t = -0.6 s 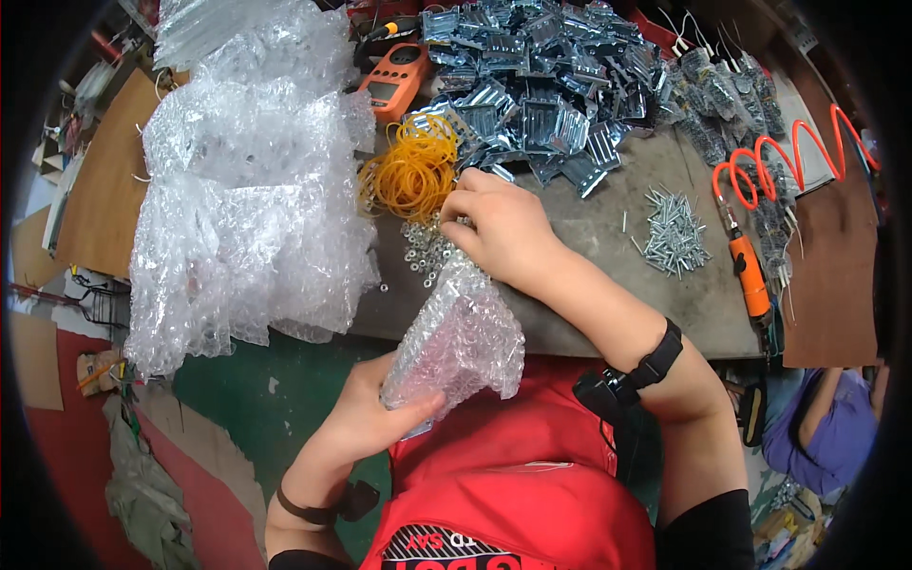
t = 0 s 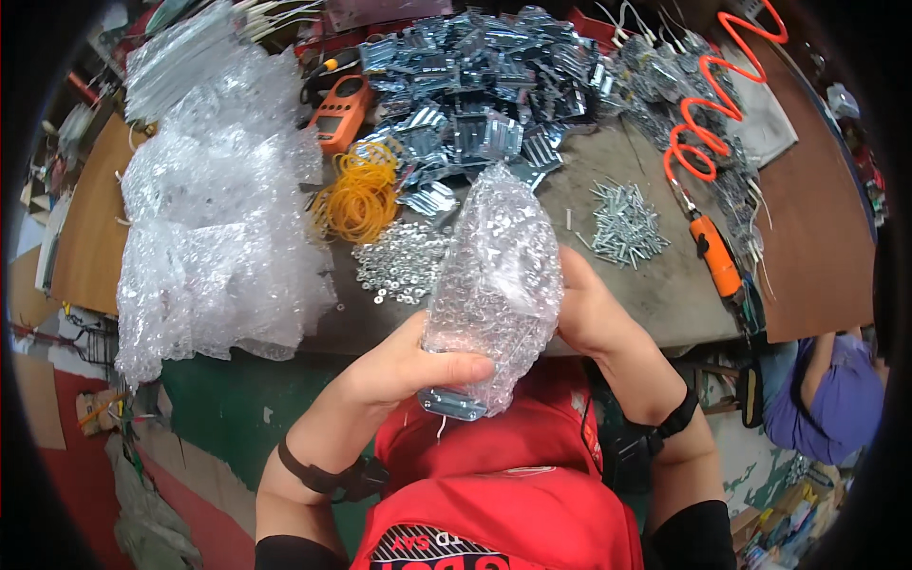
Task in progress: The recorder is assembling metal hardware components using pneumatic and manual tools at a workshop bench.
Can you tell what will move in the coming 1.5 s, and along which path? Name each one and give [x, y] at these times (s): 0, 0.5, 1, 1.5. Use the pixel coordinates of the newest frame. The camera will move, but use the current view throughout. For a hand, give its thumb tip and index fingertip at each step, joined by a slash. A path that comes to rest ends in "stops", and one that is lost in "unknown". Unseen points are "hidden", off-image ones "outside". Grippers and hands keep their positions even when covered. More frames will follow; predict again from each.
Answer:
bubble-wrapped metal component: [492, 292] [498, 306] [528, 319] [452, 206]
left hand: [491, 364]/[505, 312] [507, 370]/[523, 335] [493, 358]/[481, 318] [500, 266]/[502, 220]
right hand: [514, 282]/[488, 242] [560, 316]/[564, 298] [680, 333]/[637, 224] [693, 422]/[578, 317]

